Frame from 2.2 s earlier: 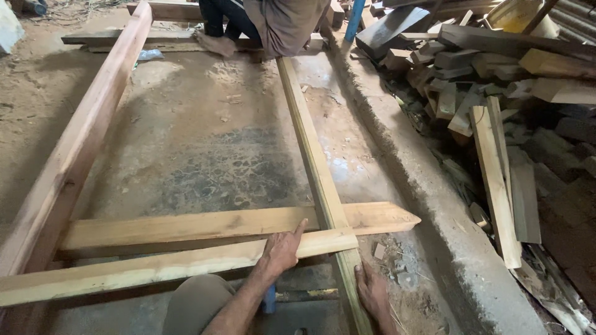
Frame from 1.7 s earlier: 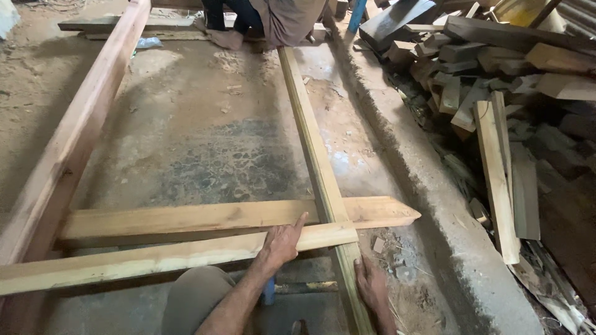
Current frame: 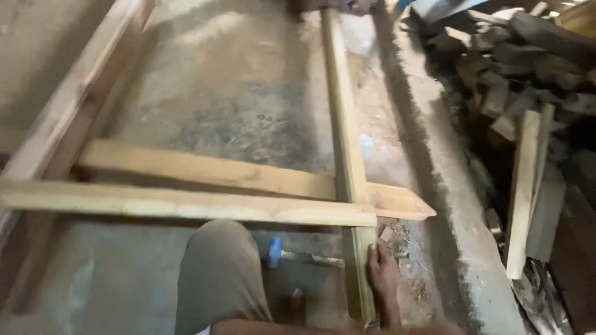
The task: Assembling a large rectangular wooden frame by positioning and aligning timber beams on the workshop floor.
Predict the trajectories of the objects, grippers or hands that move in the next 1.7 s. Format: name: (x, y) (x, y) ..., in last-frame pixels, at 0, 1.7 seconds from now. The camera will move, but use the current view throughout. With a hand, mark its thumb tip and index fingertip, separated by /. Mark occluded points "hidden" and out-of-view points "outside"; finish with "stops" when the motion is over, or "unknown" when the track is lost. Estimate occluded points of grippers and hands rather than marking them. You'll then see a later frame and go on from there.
long pale grooved timber beam: (345, 116) (329, 117)

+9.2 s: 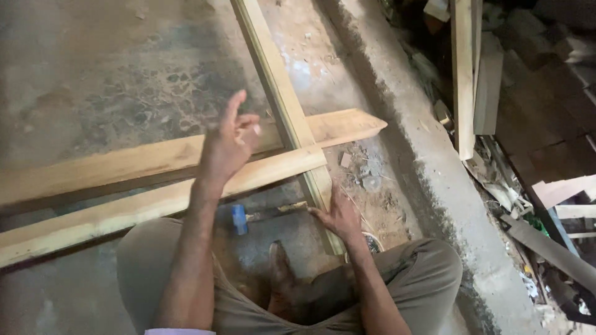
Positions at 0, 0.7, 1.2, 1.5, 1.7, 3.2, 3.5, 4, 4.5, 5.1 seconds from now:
short pale wooden crosspiece: (149, 205) (158, 205) (153, 204) (151, 204) (134, 209) (101, 212) stops
long pale grooved timber beam: (270, 61) (267, 70) (265, 68) (263, 67) (261, 70) (242, 42) stops
left hand: (262, 134)/(241, 95) (267, 182)/(256, 145) (259, 179)/(255, 161) (259, 184)/(253, 151) (258, 183)/(253, 152) (253, 179)/(247, 155) (253, 179)/(248, 155) stops
right hand: (311, 207)/(335, 178) (310, 209)/(333, 183) (308, 210)/(329, 194) (307, 211)/(327, 194) (305, 212)/(326, 192) (300, 205)/(319, 188) stops

